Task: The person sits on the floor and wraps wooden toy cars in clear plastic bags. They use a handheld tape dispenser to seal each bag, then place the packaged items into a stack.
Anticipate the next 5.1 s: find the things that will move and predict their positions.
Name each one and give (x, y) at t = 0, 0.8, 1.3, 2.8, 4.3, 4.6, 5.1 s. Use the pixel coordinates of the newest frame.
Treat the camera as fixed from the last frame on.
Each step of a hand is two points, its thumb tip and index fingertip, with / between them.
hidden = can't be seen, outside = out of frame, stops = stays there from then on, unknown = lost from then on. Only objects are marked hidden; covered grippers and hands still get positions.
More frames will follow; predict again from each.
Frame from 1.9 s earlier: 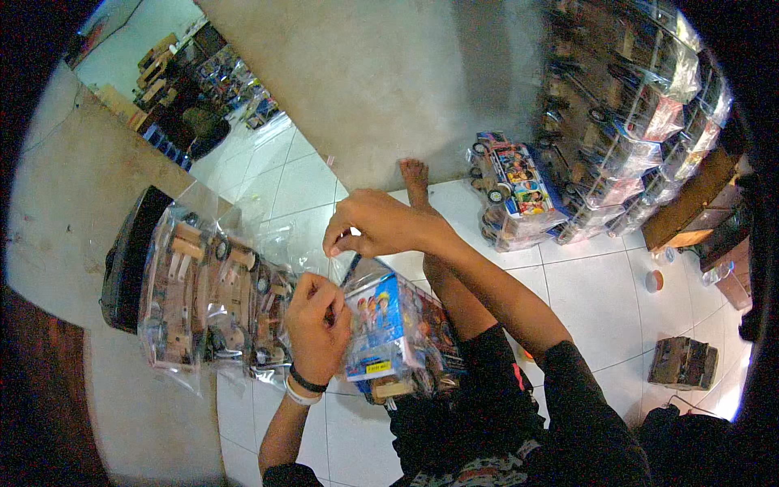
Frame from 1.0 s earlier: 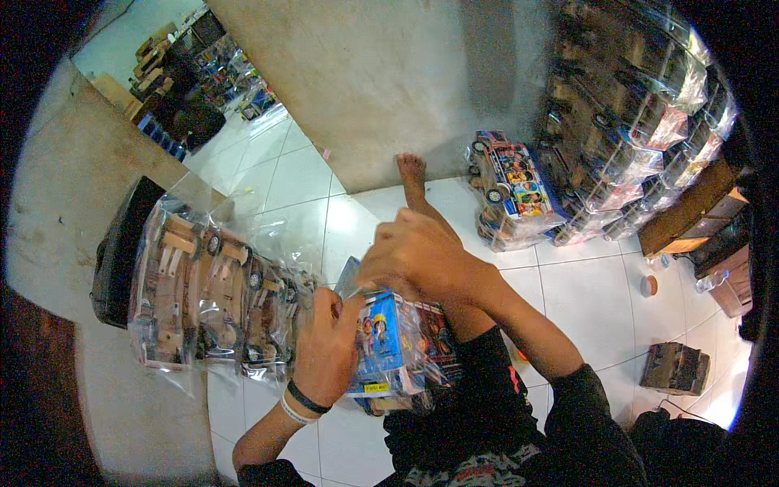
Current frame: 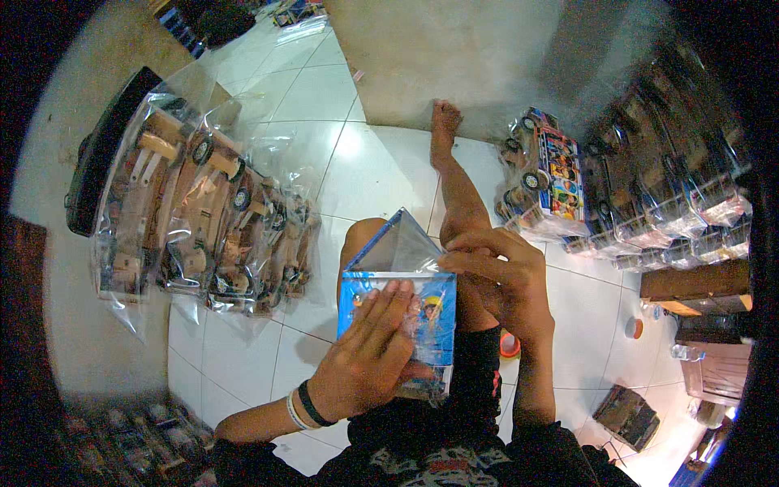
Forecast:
blue toy truck in clear bag: (399, 310) (400, 302) (396, 304) (418, 306) (392, 271) (404, 268) (443, 312)
green and orange tape dispenser: (509, 345) (509, 345) (509, 345) (350, 272) (567, 327) (569, 313) (522, 354)
left hand: (427, 371)/(415, 308) (422, 342)/(357, 241) (416, 360)/(403, 280) (474, 327)/(465, 280) (434, 302)/(409, 241) (473, 321)/(453, 295) (370, 313)/(385, 241)
right hand: (460, 273)/(451, 258) (424, 289)/(404, 267) (521, 297)/(518, 276) (318, 251)/(295, 238) (570, 317)/(547, 316) (579, 310)/(567, 294) (528, 348)/(550, 346)

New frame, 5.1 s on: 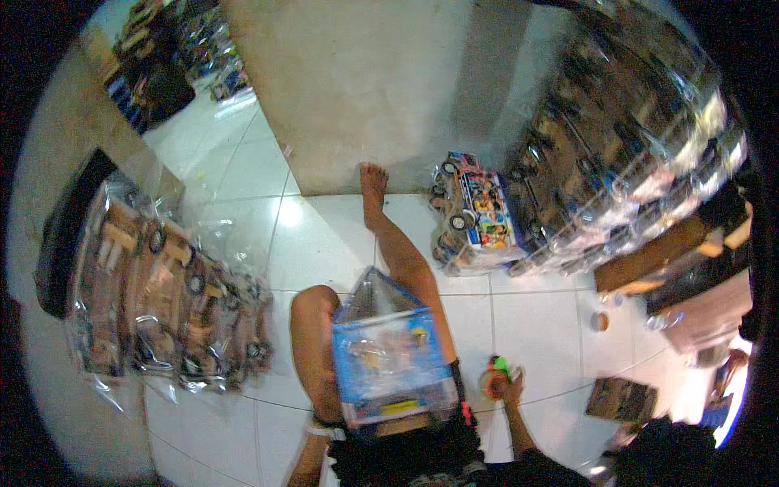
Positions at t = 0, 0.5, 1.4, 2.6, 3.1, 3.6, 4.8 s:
blue toy truck in clear bag: (389, 359) (437, 363) (353, 311) (345, 344) (354, 337) (355, 334) (358, 330)
left hand: (324, 371)/(326, 308) (509, 392)/(525, 351) (299, 309)/(296, 310) (382, 305)/(387, 300) (369, 310)/(364, 295) (363, 318)/(361, 308) (362, 320)/(359, 312)
right hand: (499, 373)/(520, 365) (507, 378)/(525, 318) (384, 331)/(416, 284) (361, 318)/(361, 300) (377, 309)/(377, 301) (371, 312)/(369, 306) (373, 316)/(375, 312)

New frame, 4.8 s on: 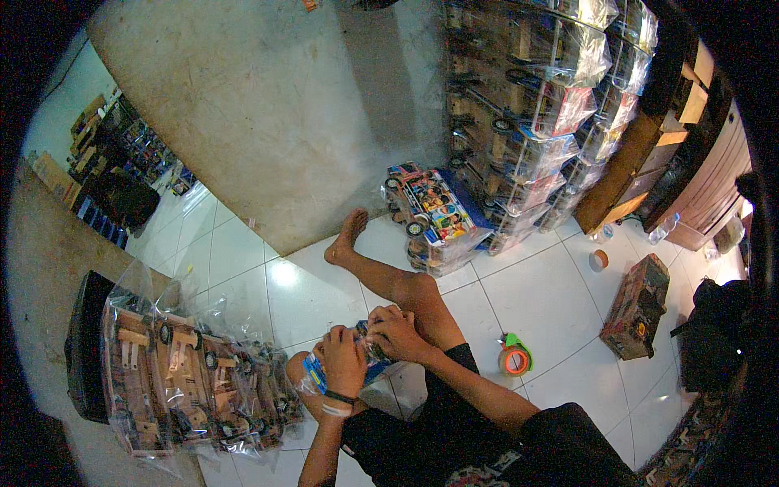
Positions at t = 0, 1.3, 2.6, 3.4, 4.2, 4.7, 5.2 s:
green and orange tape dispenser: (515, 357) (515, 357) (344, 307) (350, 270) (352, 298) (393, 374) (409, 398)
left hand: (360, 347)/(355, 341) (373, 367)/(363, 345) (379, 366)/(370, 342) (379, 365)/(371, 341) (381, 362)/(374, 340) (376, 368)/(369, 343) (389, 384)/(402, 361)
right hand: (370, 340)/(371, 335) (378, 337)/(381, 328) (325, 293)/(329, 281) (335, 256)/(344, 252) (344, 282)/(338, 272) (413, 387)/(400, 363) (415, 404)/(406, 390)

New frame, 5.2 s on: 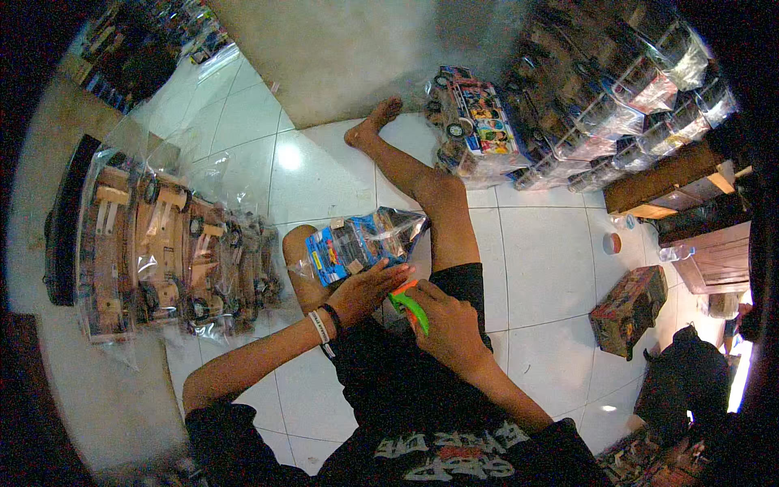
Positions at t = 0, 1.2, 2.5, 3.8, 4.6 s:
blue toy truck in clear bag: (362, 246) (388, 214) (464, 146) (482, 101) (417, 68)
green and orange tape dispenser: (410, 307) (502, 302) (505, 308) stops
left hand: (383, 286)/(405, 265) (384, 287)/(392, 262) (311, 86)/(307, 73) (272, 285)/(262, 277) (114, 330)/(97, 345)
right hand: (412, 315)/(407, 297) (510, 303)/(518, 297) (499, 232)/(474, 218) (534, 141)/(534, 139) (418, 162)/(418, 151)

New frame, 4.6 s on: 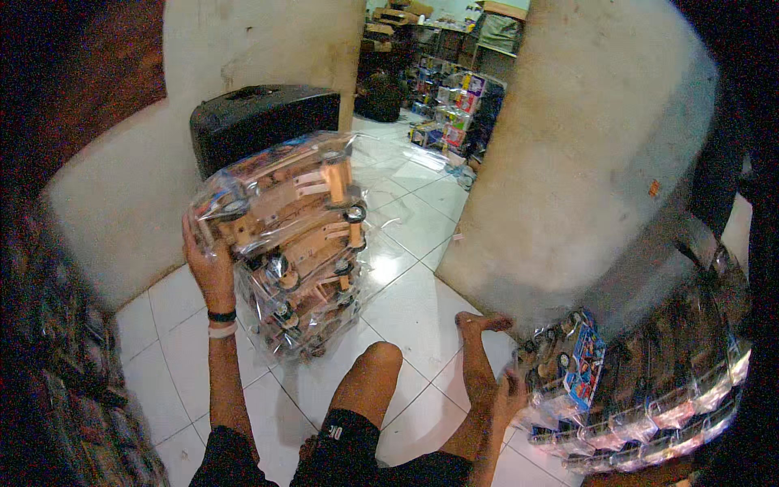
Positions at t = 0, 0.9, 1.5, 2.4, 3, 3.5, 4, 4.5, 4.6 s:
red-trimmed wooden toy truck in clear bag: (280, 195) (397, 282) (464, 332) (476, 352) (467, 397) (461, 396) (465, 401) (455, 408) (456, 409)
left hand: (219, 228)/(192, 208) (249, 333)/(269, 326) (378, 269)/(376, 271) (342, 329)/(335, 339) (434, 344)/(429, 312) (449, 312)/(481, 319) (468, 373)/(470, 371) stops
right hand: (500, 378)/(506, 371) (569, 131)/(538, 144) (588, 346)/(572, 349) (596, 299)/(583, 312) (424, 468)/(428, 458) (531, 407)/(530, 398) (417, 461)/(413, 419) outside outside

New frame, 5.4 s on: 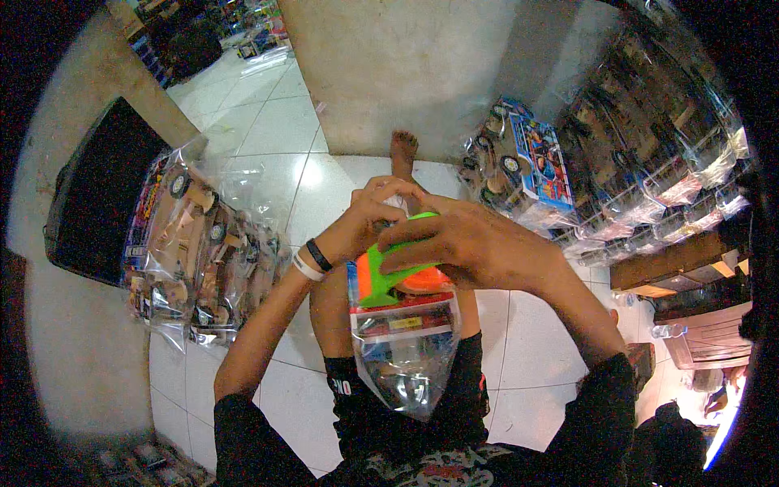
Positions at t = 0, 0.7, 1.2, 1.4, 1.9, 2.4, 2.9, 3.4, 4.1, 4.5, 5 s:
red-trimmed wooden toy truck in clear bag: (404, 317) (408, 316) (403, 309) (394, 303) (407, 280) (398, 317) (424, 302) (415, 315) (400, 250) (372, 266) (384, 265)
green and orange tape dispenser: (402, 268) (452, 264) (470, 203) (470, 218) (516, 267) (538, 331) (507, 372) (521, 379) stops
left hand: (405, 238)/(409, 231) (385, 199)/(425, 160) (413, 256)/(436, 236) (379, 263)/(393, 271) (376, 258)/(391, 261) (443, 316)/(421, 309) (398, 374)/(416, 350) (437, 445)/(441, 434) (322, 329)/(308, 315) (279, 278)/(276, 277) (295, 278)/(289, 273)
right hand: (449, 267)/(394, 260) (525, 236)/(465, 219) (522, 238)/(479, 212) (506, 252)/(483, 228) (536, 289)/(522, 266) (521, 316)/(509, 307) (510, 371)/(526, 362) (390, 383)/(373, 357) (485, 202)/(463, 215) (457, 209)/(466, 219) (370, 263)/(369, 257)

